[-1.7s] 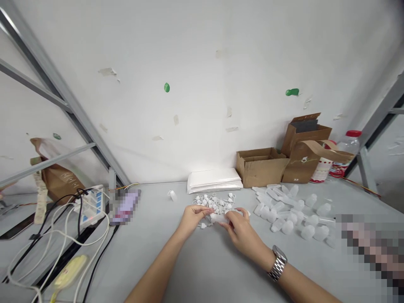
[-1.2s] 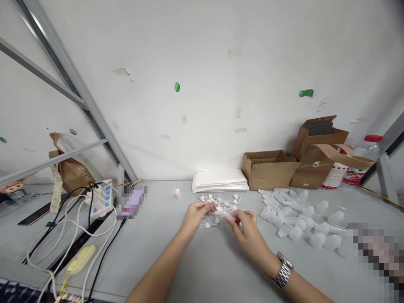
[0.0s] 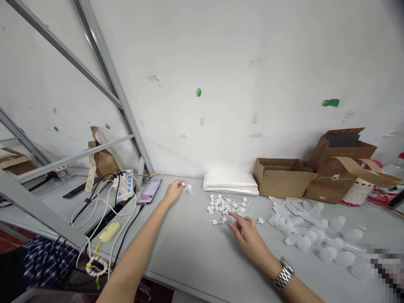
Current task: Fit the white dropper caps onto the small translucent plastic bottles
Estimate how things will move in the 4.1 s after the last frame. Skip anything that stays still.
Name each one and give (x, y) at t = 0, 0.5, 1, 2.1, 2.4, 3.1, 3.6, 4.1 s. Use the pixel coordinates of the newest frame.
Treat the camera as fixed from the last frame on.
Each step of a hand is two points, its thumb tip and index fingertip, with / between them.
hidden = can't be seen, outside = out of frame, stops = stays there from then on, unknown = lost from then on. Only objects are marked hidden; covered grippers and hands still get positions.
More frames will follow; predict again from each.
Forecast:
small translucent plastic bottle: hidden hidden (282, 208) (249, 246) (259, 243) (254, 240) (245, 178) (242, 176)
white dropper cap: hidden hidden hidden hidden (218, 200) (242, 223) (238, 168) (237, 168)
left hand: (185, 186)/(186, 182) (184, 190)/(180, 181) (211, 201)/(211, 199) (222, 218)/(222, 219) (225, 203)/(223, 204) (244, 218)/(235, 219) (240, 161)/(235, 171) (236, 163)/(233, 161)
right hand: (230, 225)/(228, 215) (230, 225)/(226, 216) (281, 207)/(281, 207) (250, 252)/(245, 245) (261, 250)/(255, 238) (252, 246)/(251, 247) (240, 179)/(244, 188) (239, 176)/(239, 183)

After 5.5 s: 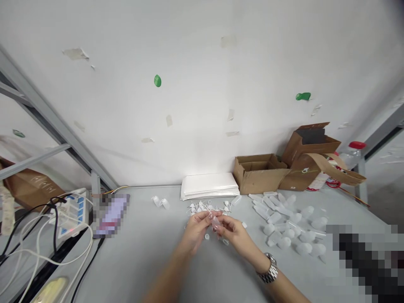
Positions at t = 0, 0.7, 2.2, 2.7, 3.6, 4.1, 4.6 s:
small translucent plastic bottle: (216, 222) (215, 225) (216, 224) (217, 225) (215, 225) (218, 219) (225, 214)
white dropper cap: (211, 216) (212, 218) (211, 216) (212, 215) (211, 217) (214, 212) (222, 206)
left hand: (213, 214)/(220, 214) (212, 216)/(218, 214) (211, 213)/(218, 213) (216, 219)/(220, 213) (212, 215)/(221, 212) (215, 225)/(216, 212) (211, 230)/(212, 233)
right hand: (215, 225)/(213, 228) (217, 225)/(214, 228) (219, 225)/(216, 234) (221, 223)/(216, 235) (219, 225)/(215, 234) (224, 220)/(218, 230) (229, 215)/(225, 223)

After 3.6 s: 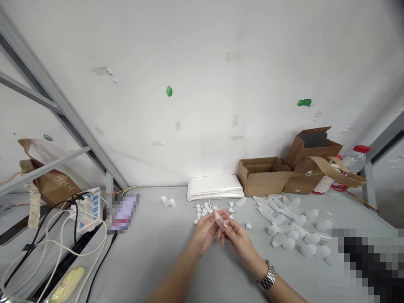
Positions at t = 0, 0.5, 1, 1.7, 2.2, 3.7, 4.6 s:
small translucent plastic bottle: (221, 223) (224, 217) (231, 213) (219, 220) (221, 220) (217, 223) (221, 222)
white dropper cap: (217, 215) (219, 211) (227, 205) (211, 213) (215, 213) (209, 216) (218, 216)
left hand: (218, 214)/(226, 211) (221, 223)/(221, 211) (216, 228)/(218, 232) (210, 209)/(212, 209) (210, 209)/(212, 209) (207, 208)/(211, 203) (216, 215)/(217, 209)
right hand: (224, 223)/(221, 231) (229, 218)/(224, 228) (234, 214)/(230, 221) (222, 226)/(221, 222) (223, 226)/(222, 220) (220, 229)/(220, 223) (225, 223)/(223, 230)

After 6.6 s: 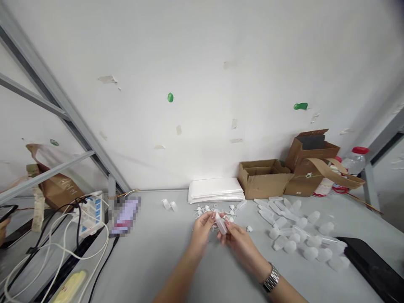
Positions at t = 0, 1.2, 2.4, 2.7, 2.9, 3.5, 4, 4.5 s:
left hand: (214, 213)/(220, 214) (220, 220)/(222, 211) (205, 210)/(206, 203) (206, 211)/(207, 207) (205, 211)/(205, 209) (206, 211)/(205, 210) (213, 216)/(213, 213) (207, 208)/(210, 207)
right hand: (226, 220)/(219, 232) (224, 224)/(223, 236) (219, 227)/(220, 235) (219, 228)/(220, 237) (219, 228)/(221, 236) stops

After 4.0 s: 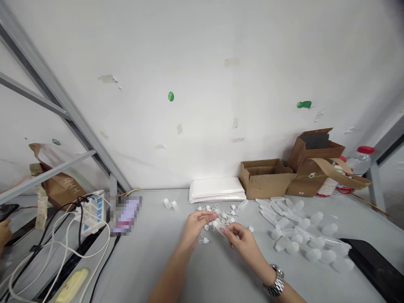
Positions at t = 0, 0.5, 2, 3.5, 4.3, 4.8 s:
small translucent plastic bottle: (221, 228) (219, 225) (162, 215) (163, 218) stops
white dropper cap: (215, 223) (214, 219) (162, 216) (158, 217) stops
small translucent plastic bottle: hidden hidden hidden (235, 214) (231, 219) (224, 225)
white dropper cap: hidden hidden hidden hidden (206, 213) (216, 219)
left hand: (214, 216)/(215, 213) (208, 208)/(211, 207) (171, 215)/(159, 204) (219, 229)/(215, 227) (211, 210)/(210, 207) (219, 217)/(221, 215)
right hand: (223, 227)/(225, 238) (223, 226)/(222, 234) (224, 232)/(217, 231) (244, 213)/(240, 211) (230, 217)/(225, 213) (222, 225)/(218, 221)

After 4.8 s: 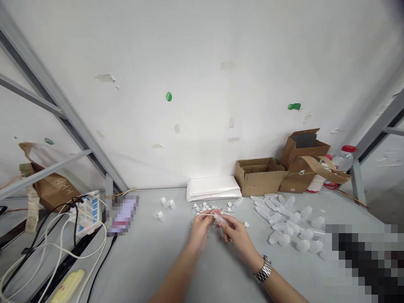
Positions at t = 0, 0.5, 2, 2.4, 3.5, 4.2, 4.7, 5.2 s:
white dropper cap: (213, 215) (216, 210) (217, 215) (215, 212) (217, 213) (222, 209) (212, 214) (214, 214)
left hand: (216, 213)/(218, 211) (215, 210)/(220, 212) (217, 211)/(225, 213) (215, 210)/(221, 212) (218, 213)/(221, 211) (199, 219)/(198, 219) (208, 207)/(211, 207) (214, 212)/(215, 212)
right hand: (218, 221)/(215, 218) (223, 220)/(218, 226) (224, 220)/(217, 229) (221, 220)/(217, 230) (223, 218)/(219, 228) (225, 216)/(220, 219) (217, 227)/(213, 233) (218, 227)/(215, 235)

